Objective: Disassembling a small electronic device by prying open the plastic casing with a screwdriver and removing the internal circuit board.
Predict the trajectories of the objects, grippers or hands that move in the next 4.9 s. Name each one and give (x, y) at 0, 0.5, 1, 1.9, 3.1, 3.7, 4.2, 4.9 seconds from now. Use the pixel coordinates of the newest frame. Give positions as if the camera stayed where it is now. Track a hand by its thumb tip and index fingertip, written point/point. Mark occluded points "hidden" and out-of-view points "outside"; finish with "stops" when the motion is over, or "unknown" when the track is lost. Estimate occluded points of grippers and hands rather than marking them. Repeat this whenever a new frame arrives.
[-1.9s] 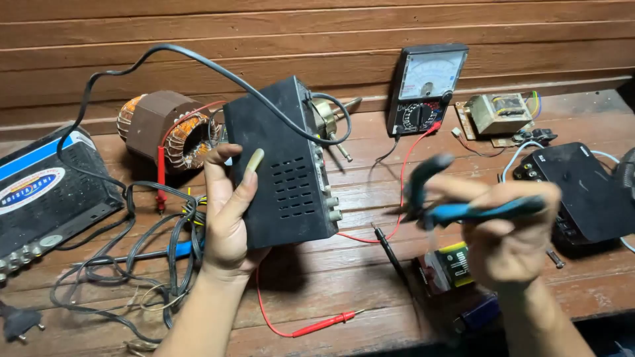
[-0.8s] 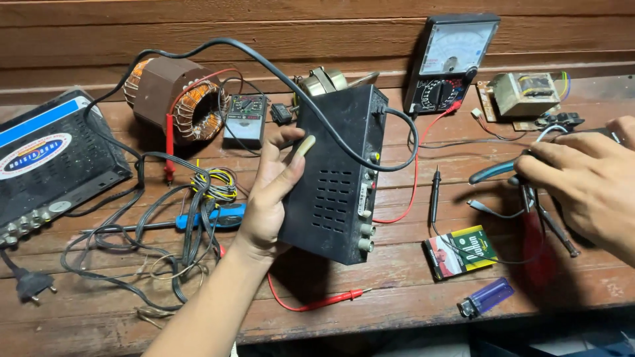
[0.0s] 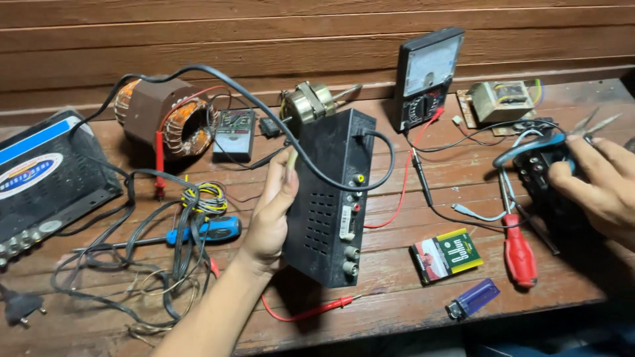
black set-top box with vents and power cord: (327, 196) (362, 230) (361, 211) (369, 236) (358, 209) (355, 204) (383, 165) (380, 176)
blue-handled long-nose pliers: (556, 142) (494, 166) (442, 198) (532, 126) hidden (531, 144) stops
left hand: (291, 173)/(301, 146) (342, 166)/(388, 179) (342, 149)/(407, 161) (347, 169)/(401, 192) (336, 147)/(372, 151) (351, 148)/(368, 140) (303, 154)/(322, 135) (338, 193)/(325, 154)
right hand: (530, 205)/(564, 173) (516, 200)/(509, 201) (455, 235)/(462, 228) (551, 162)/(544, 159) unknown

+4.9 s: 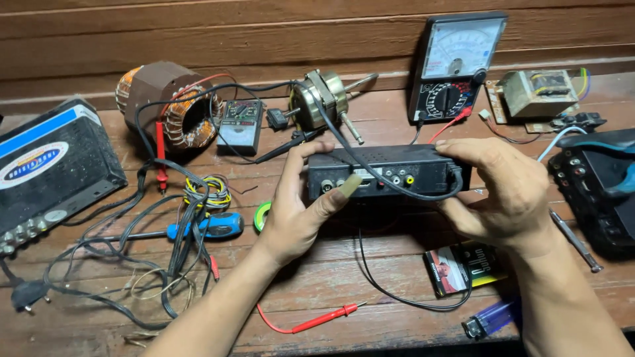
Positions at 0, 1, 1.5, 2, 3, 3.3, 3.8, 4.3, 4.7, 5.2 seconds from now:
black set-top box with vents and power cord: (389, 174) (369, 169) (359, 168) (358, 158) (371, 188) (367, 185) (371, 181) (367, 193) stops
left hand: (340, 192)/(329, 148) (324, 188)/(301, 134) (330, 187)/(298, 140) (341, 198)/(291, 136) (311, 166)/(311, 166) (307, 161)/(312, 164) (286, 158)/(299, 130) (276, 156)/(311, 146) (307, 159)/(333, 161) (304, 157)/(338, 150)
right hand: (440, 179)/(447, 149) (419, 202)/(435, 173) (407, 207)/(419, 202) (477, 142)/(481, 142) (418, 247)/(445, 143) (403, 209)/(416, 165) (403, 205)/(420, 164) (415, 218)/(401, 180) (416, 220)/(404, 178) (421, 224)/(409, 176)

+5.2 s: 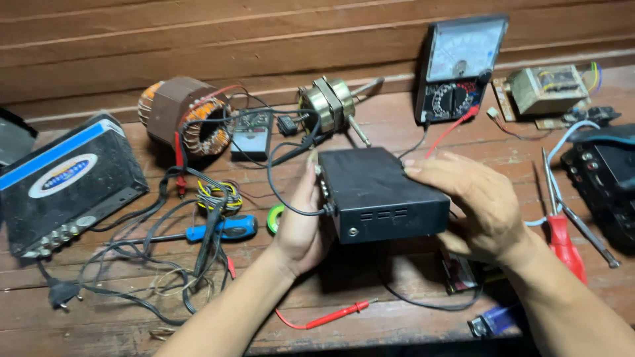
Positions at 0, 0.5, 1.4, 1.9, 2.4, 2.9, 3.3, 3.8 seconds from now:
black set-top box with vents and power cord: (380, 193) (398, 168) (379, 164) (352, 143) (363, 149) (357, 132) (338, 141) (337, 139)
long blue-handled screwdriver: (193, 234) (193, 234) (193, 234) (193, 234) (195, 238) (231, 232) (452, 159) (500, 172)
left hand: (316, 161)/(349, 153) (292, 178)/(346, 155) (373, 218)/(360, 159) (353, 197)/(341, 151) (364, 194)/(330, 150) (352, 188)/(340, 158) (338, 180)/(323, 144) (321, 178)/(322, 147)
right hand: (430, 223)/(418, 176) (438, 185)/(439, 160) (423, 214)/(427, 177) (360, 231)/(349, 207) (239, 230)/(240, 227) (283, 237)/(272, 217) (522, 191)/(520, 148) (503, 202)/(516, 171)

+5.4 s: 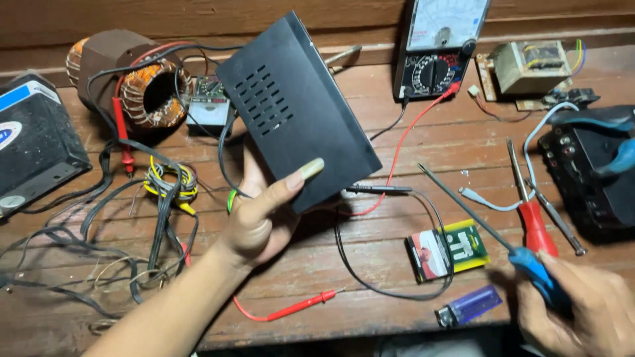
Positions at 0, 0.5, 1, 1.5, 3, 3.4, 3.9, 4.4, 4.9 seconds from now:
black set-top box with vents and power cord: (298, 112) (258, 160) (252, 183) (289, 96) (231, 73) (229, 73) (221, 64) (229, 66) (230, 75)
long blue-handled screwdriver: (522, 260) (490, 279) (470, 291) (473, 255) (413, 160) (411, 161) (410, 162) (408, 170) (412, 168)
left hand: (302, 182)/(279, 124) (261, 225)/(234, 146) (249, 267)/(217, 164) (283, 139)/(277, 114) (254, 97)/(253, 76) (251, 96)/(251, 74) (260, 98)/(244, 94) (267, 98)/(248, 88) (260, 103)/(254, 95)

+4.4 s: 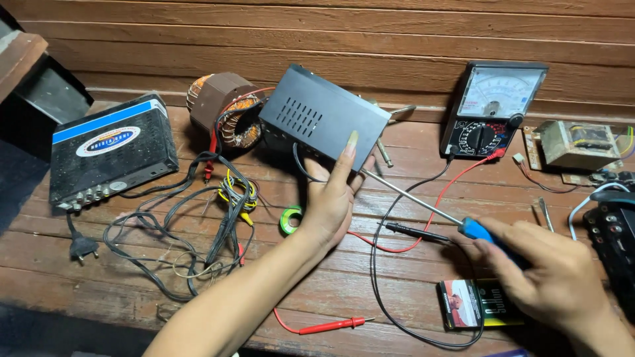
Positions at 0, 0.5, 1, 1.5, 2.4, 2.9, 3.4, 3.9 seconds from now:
right hand: (489, 250)/(478, 221) (515, 239)/(499, 231) (503, 236)/(505, 250) (504, 236)/(514, 253) (505, 231)/(525, 258) (497, 237)/(513, 256) (493, 235)/(516, 255) (486, 239)/(495, 248)

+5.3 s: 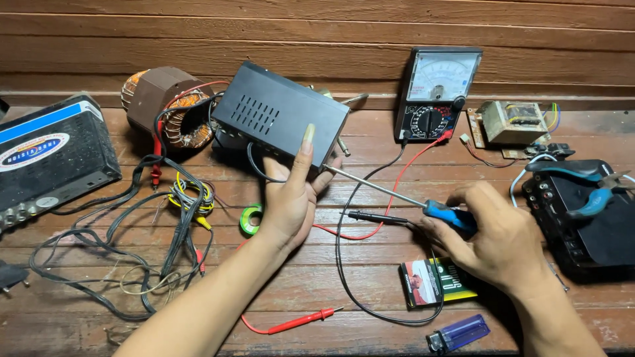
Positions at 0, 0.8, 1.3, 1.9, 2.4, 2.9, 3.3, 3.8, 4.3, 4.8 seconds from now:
black set-top box with vents and power cord: (280, 115) (286, 116) (294, 116) (295, 110) (382, 166) (367, 178) (356, 147) (336, 156) (313, 149) (294, 139)
long blue-handled screwdriver: (435, 209) (439, 210) (436, 212) (477, 184) (503, 162) (461, 149) (455, 164) (421, 187) (452, 166) (494, 207)
left hand: (307, 145)/(294, 139) (312, 146)/(298, 138) (320, 152)/(304, 140) (323, 155)/(303, 139) (330, 165)/(335, 141) (322, 155)/(307, 120) (333, 164)/(297, 139) (332, 158)/(344, 149) (290, 146)/(320, 137) (291, 143)/(297, 118)
right hand: (430, 222)/(454, 205) (439, 217)/(461, 205) (435, 220)/(459, 207) (464, 186)/(479, 180) (471, 169)/(471, 134) (421, 177)/(423, 149) (413, 170)/(427, 161) (381, 199)/(401, 173) (456, 205)/(475, 154) (503, 235)/(520, 198)

